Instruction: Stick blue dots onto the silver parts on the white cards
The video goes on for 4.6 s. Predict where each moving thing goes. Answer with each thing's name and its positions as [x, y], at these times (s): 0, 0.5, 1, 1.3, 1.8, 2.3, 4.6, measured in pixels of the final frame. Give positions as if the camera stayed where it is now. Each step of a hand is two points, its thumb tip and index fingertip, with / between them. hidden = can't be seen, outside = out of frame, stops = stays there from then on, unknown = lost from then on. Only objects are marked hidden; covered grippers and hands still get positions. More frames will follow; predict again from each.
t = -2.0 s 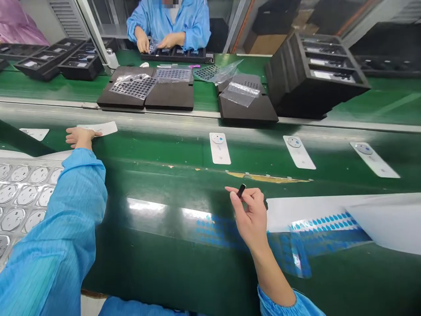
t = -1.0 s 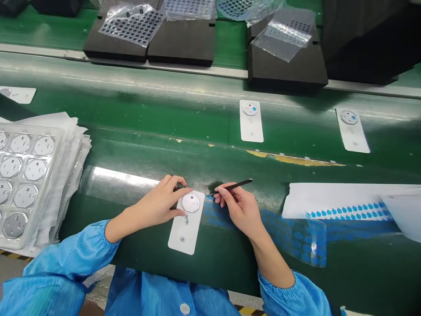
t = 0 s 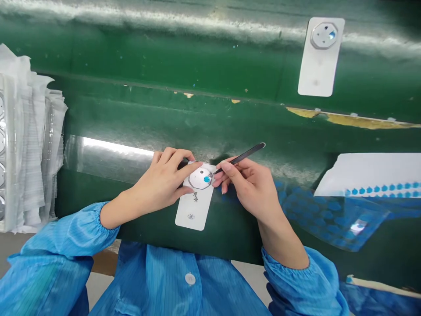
black tweezers: [239, 158] [239, 158] [239, 160] [259, 172] [238, 169] [241, 172] [183, 171]
white card with silver disc: [196, 197] [197, 195] [198, 198] [200, 203] [232, 211] [233, 216] [176, 168]
blue dot sticker: [207, 179] [208, 179] [210, 181] [209, 184] [241, 185] hidden hidden
left hand: [190, 185]/[201, 166] [190, 185]/[202, 166] [191, 189]/[200, 163] [189, 190]/[195, 169] [220, 191]/[208, 165] [220, 195]/[211, 169] unknown
right hand: [221, 162]/[217, 169] [220, 162]/[217, 168] [221, 164]/[216, 170] [236, 172]/[227, 173] [222, 178]/[213, 177] [221, 176]/[216, 185] [167, 169]/[175, 172]

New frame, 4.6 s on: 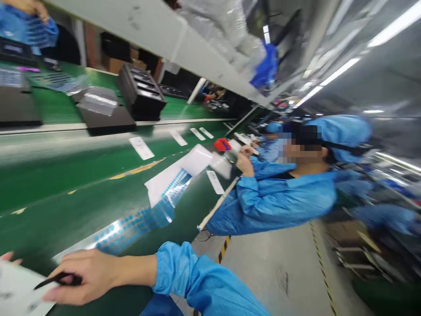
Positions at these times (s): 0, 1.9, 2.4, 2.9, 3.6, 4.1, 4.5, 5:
black tweezers: [58, 280] hidden [97, 164] [83, 224] [94, 237] [91, 187] [89, 186] [108, 213]
white card with silver disc: [23, 291] hidden [75, 165] [87, 171] [87, 171] [93, 168] [91, 167] [86, 173]
white card with silver disc: hidden hidden hidden hidden outside outside outside [58, 315]
blue dot sticker: hidden hidden [76, 153] [78, 157] [82, 161] [88, 159] [85, 157] [82, 165]

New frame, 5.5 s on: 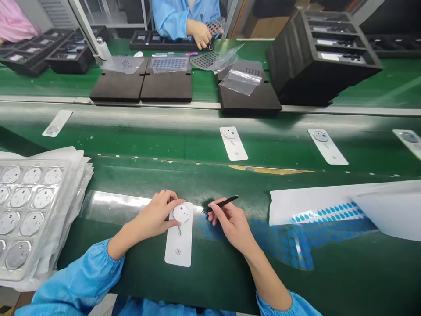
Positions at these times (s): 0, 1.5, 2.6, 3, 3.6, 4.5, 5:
black tweezers: [221, 204] [204, 198] [205, 204] [200, 207] [190, 223] [181, 211] [234, 161]
white card with silver disc: [180, 233] [178, 231] [180, 232] [183, 233] [169, 226] [150, 199] [217, 141]
blue dot sticker: hidden [188, 216] [187, 213] hidden hidden hidden [220, 134]
left hand: [177, 224]/[185, 204] [180, 224]/[186, 206] [185, 226]/[180, 205] [186, 224]/[181, 203] [175, 206]/[170, 204] [146, 182]/[146, 172] [128, 143]/[124, 140]
right hand: [212, 204]/[208, 208] [192, 199]/[193, 206] [197, 208]/[193, 206] [184, 212]/[191, 217] [177, 221]/[174, 210] [175, 207]/[180, 219] [225, 161]/[223, 163]

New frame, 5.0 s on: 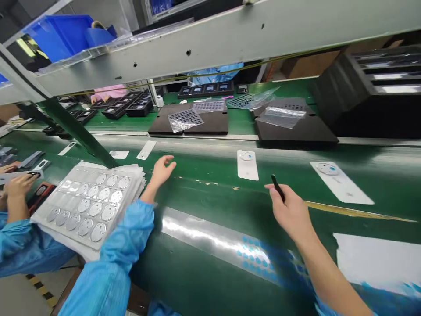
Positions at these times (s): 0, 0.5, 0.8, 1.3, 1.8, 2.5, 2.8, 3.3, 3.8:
black tweezers: [278, 189] [297, 217] [266, 238] [260, 240] [240, 221] [241, 222] [253, 228] [237, 228] [241, 232]
white card with silver disc: [146, 150] [167, 145] [182, 141] [217, 252] [217, 256] [216, 255] [217, 254] [225, 248] [227, 252]
blue dot sticker: hidden hidden hidden [242, 248] [222, 235] [222, 235] [221, 234] [224, 227] hidden
right hand: [267, 187]/[265, 189] [279, 214]/[270, 213] [255, 236]/[248, 239] [250, 238]/[247, 245] [229, 219]/[229, 230] [230, 222]/[229, 229] [240, 228]/[236, 231] [225, 229]/[224, 234] [226, 231]/[227, 236]

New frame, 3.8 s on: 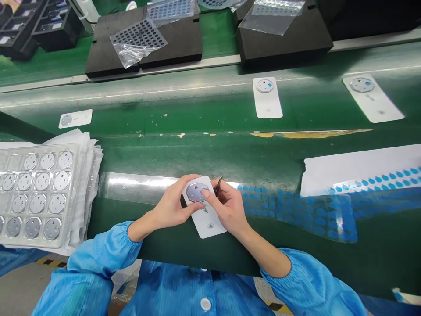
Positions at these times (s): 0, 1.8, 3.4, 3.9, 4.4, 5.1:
black tweezers: [218, 186] [254, 115] [266, 158] [246, 173] [249, 171] [221, 178]
white card with silver disc: [205, 207] [243, 103] stops
white card with silver disc: [76, 118] [76, 118] [89, 103] [200, 214] [192, 209] [187, 204]
blue dot sticker: hidden hidden hidden hidden [223, 187] [202, 196]
left hand: [204, 204]/[200, 176] [185, 180]/[185, 173] [87, 70]/[65, 72] [194, 199]/[207, 184] [195, 205]/[200, 186] [196, 206]/[202, 189]
right hand: [203, 189]/[203, 193] [242, 118]/[243, 124] [257, 159]/[246, 158] [236, 175]/[231, 178] [236, 172]/[234, 179] [209, 181]/[211, 187]

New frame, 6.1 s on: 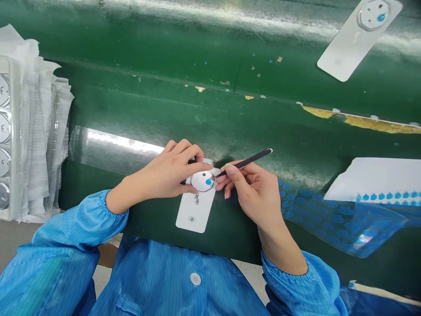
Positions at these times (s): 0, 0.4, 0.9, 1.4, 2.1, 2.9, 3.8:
black tweezers: [243, 163] [244, 164] [245, 167] [241, 174] [228, 188] [211, 180] [394, 48]
white card with silver disc: [197, 198] [197, 199] [195, 199] [218, 198] [206, 192] [182, 161] [336, 7]
blue dot sticker: [209, 182] [209, 182] [205, 180] [218, 173] hidden hidden hidden
left hand: [197, 188]/[208, 170] [198, 188]/[209, 170] [187, 179]/[203, 159] [214, 192]/[206, 162] [215, 174]/[199, 155] [196, 143]/[179, 134] [200, 191]/[215, 172]
right hand: [225, 165]/[222, 170] [226, 165]/[221, 170] [227, 170]/[223, 171] [227, 180]/[215, 178] [209, 188]/[204, 180] [199, 185]/[194, 173] [365, 46]/[343, 54]

